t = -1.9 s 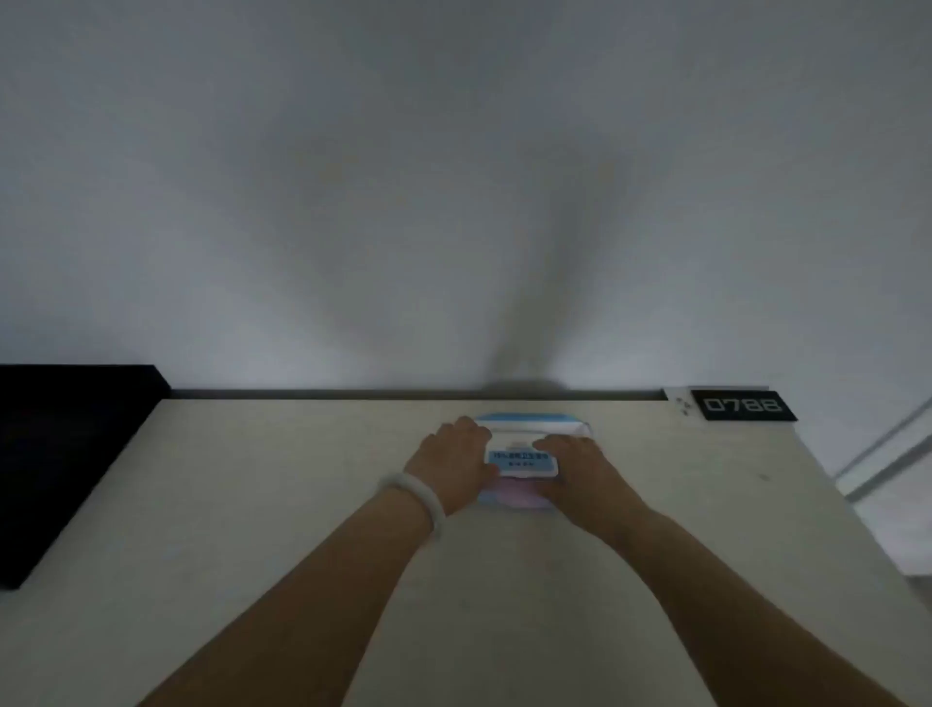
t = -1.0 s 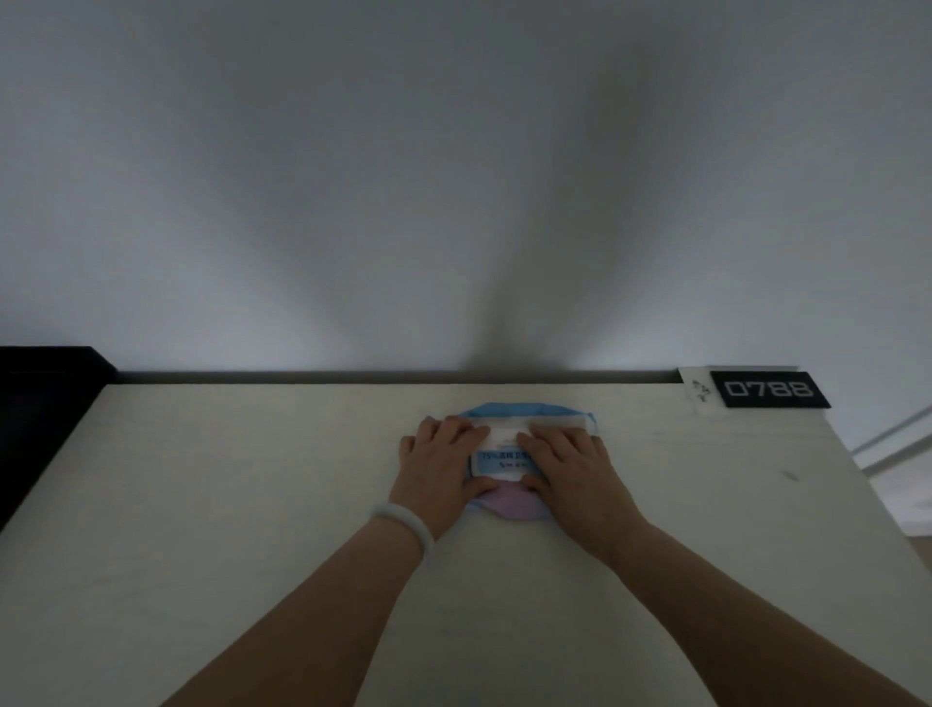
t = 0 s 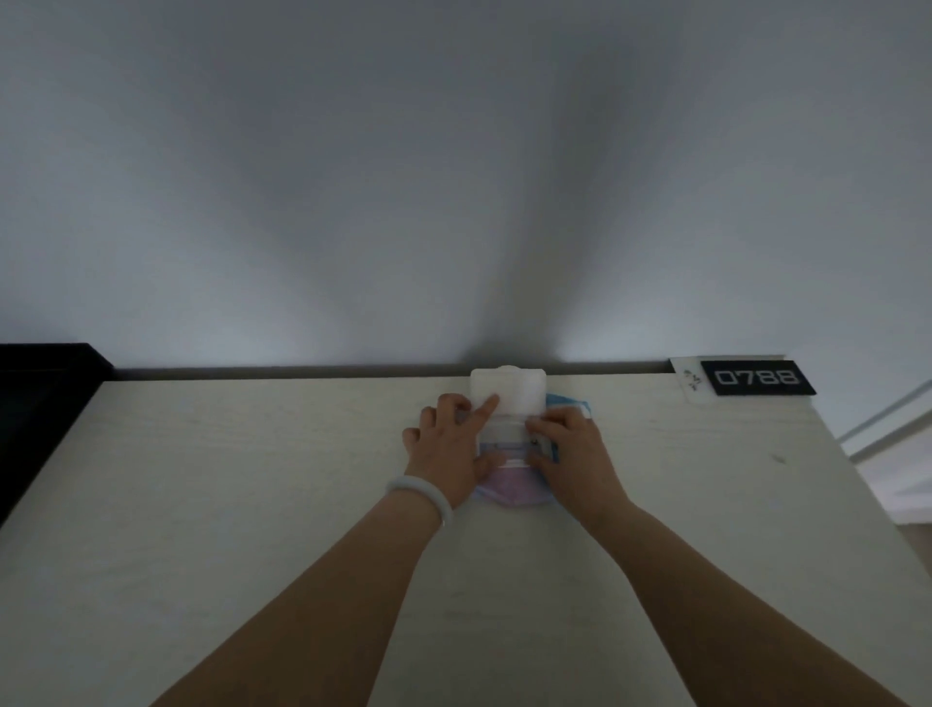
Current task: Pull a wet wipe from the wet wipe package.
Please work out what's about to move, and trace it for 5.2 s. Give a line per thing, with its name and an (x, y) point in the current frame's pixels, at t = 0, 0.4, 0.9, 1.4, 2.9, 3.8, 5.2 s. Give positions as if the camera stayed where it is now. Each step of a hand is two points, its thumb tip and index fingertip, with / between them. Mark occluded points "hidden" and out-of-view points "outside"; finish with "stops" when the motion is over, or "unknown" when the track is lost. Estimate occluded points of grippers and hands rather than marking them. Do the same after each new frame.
white wet wipe: hidden hidden hidden hidden (515, 423) (615, 482) (604, 498)
left hand: (502, 451)/(492, 392) (503, 454)/(483, 391) (500, 449)/(477, 405) (473, 440)/(480, 407) (478, 438)/(479, 394) (498, 430)/(476, 426) (495, 445)/(493, 424)
right hand: (531, 460)/(530, 430) (528, 445)/(532, 431) (510, 450)/(505, 438) (527, 447)/(512, 439) (534, 396)/(527, 400) (567, 396)/(569, 393) (552, 428)/(537, 417)

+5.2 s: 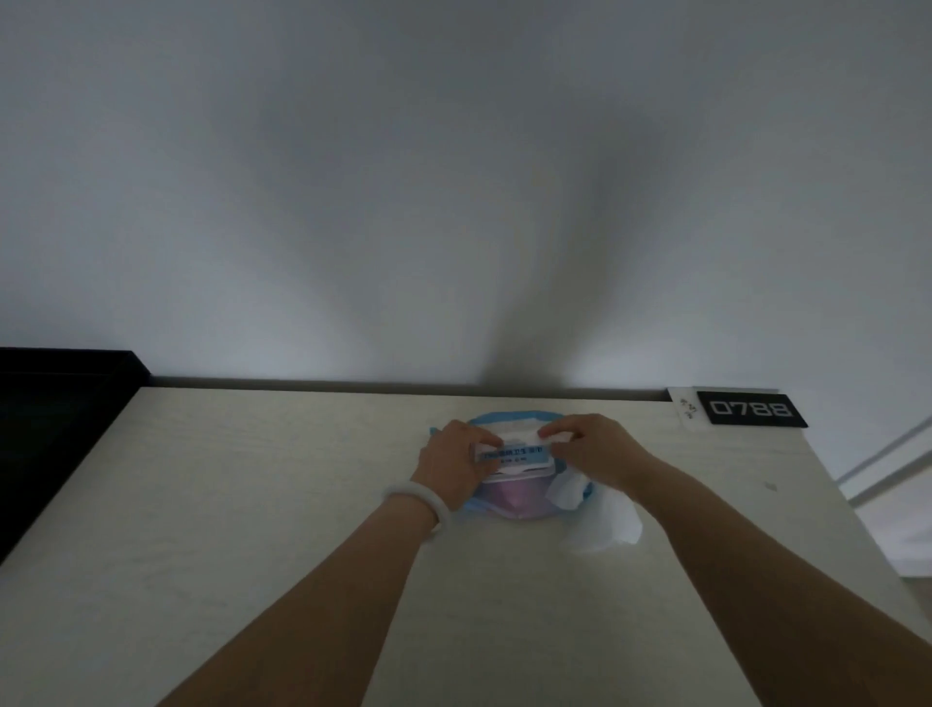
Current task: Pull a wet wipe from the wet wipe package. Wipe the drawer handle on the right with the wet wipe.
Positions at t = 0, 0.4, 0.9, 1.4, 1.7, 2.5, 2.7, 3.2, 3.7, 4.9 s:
white wet wipe: (600, 512) (605, 532) (604, 528) (654, 681) outside outside outside outside outside outside
left hand: (499, 458)/(497, 440) (503, 478)/(508, 444) (584, 495)/(594, 494) (648, 593)/(652, 608) (660, 705)/outside outside/(661, 679) outside/(662, 680) outside/(658, 675) stops
right hand: (553, 444)/(539, 434) (542, 475)/(534, 460) (611, 509)/(598, 452) (669, 642)/(643, 640) outside outside outside outside outside outside

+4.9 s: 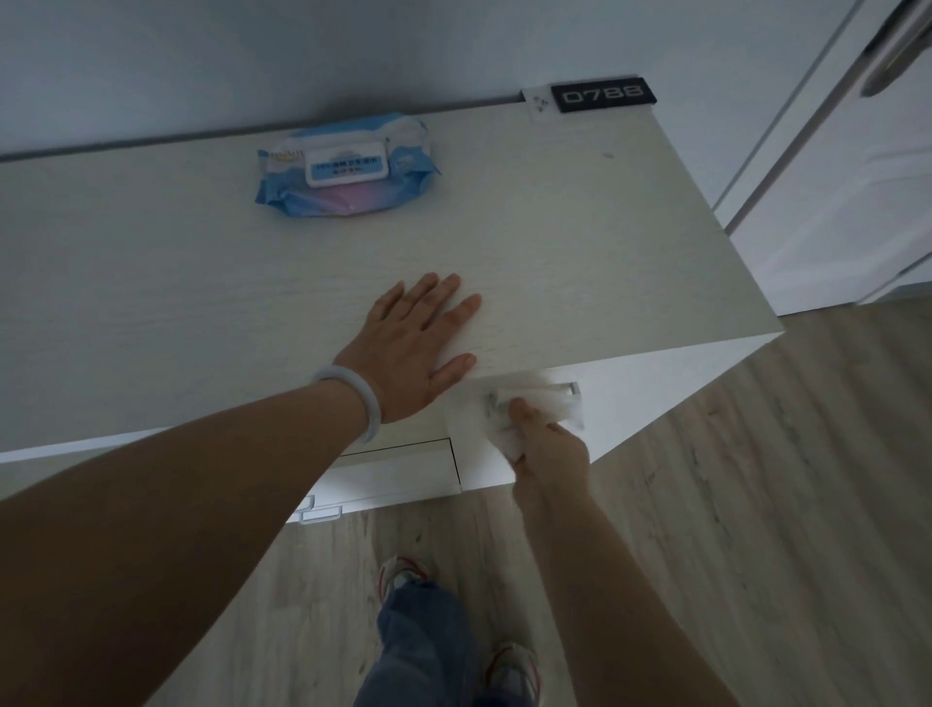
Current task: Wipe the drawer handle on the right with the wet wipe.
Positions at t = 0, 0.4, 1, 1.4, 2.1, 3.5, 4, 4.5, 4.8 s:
white wet wipe: (533, 417) (532, 417) (550, 414) (545, 422) (531, 420) (542, 413) (558, 424) (563, 423) (548, 426)
right hand: (510, 403)/(511, 416) (510, 409)/(518, 416) (581, 389)/(562, 390) (557, 403)/(552, 423) (541, 406)/(535, 405) (576, 386)/(557, 365) (552, 402)/(551, 412) (560, 401)/(559, 406) (542, 404)/(548, 415)

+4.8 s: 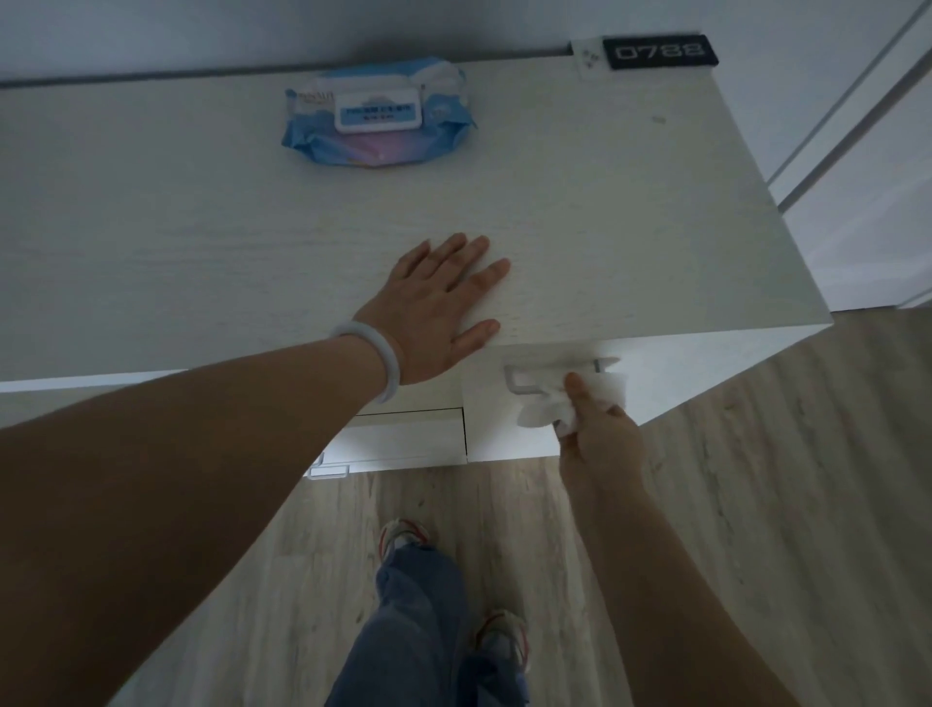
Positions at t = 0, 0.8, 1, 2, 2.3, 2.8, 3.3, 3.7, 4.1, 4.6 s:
white wet wipe: (568, 402) (515, 399) (513, 399) (518, 403) (526, 404) (552, 391) (519, 387) (520, 384) (514, 382) (528, 403)
right hand: (564, 380)/(570, 391) (505, 410)/(501, 375) (505, 427)/(499, 375) (522, 439)/(510, 385) (534, 424)/(531, 393) (552, 389)/(548, 375) (512, 377)/(518, 374) (508, 374)/(513, 371) (488, 371)/(493, 377) (522, 426)/(520, 387)

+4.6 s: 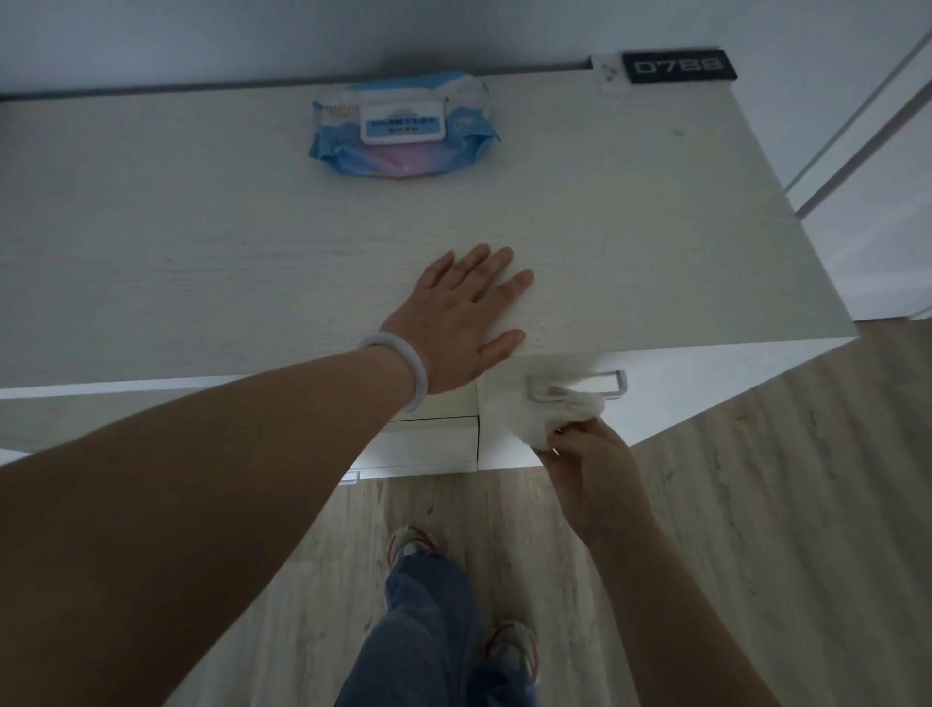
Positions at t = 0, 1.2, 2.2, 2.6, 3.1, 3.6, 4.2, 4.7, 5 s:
white wet wipe: (552, 413) (564, 392) (603, 391) (606, 391) (580, 395) (564, 396) (550, 392) (548, 398) (598, 395)
right hand: (546, 435)/(543, 396) (558, 385)/(562, 382) (609, 377)/(617, 376) (595, 383)/(605, 373) (578, 390)/(582, 384) (548, 387)/(545, 389) (533, 385)/(533, 382) (541, 389)/(540, 376) (608, 385)/(609, 379)

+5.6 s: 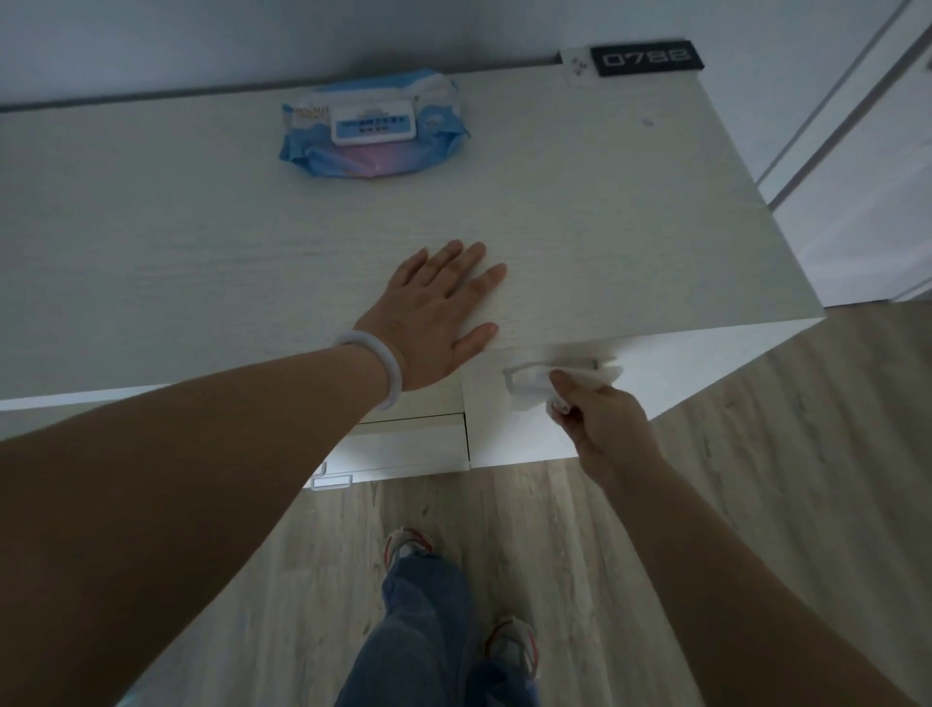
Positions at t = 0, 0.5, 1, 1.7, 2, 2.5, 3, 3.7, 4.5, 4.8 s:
white wet wipe: (556, 385) (590, 378) (587, 384) (564, 394) (558, 392) (547, 388) stops
right hand: (551, 383)/(557, 382) (611, 372)/(607, 356) (589, 384)/(595, 377) (576, 370)/(581, 386) (575, 375)/(571, 374) (548, 380)/(548, 374) (553, 368)/(558, 364) (565, 365)/(568, 376) (559, 384)/(562, 372) (559, 387)/(549, 372)

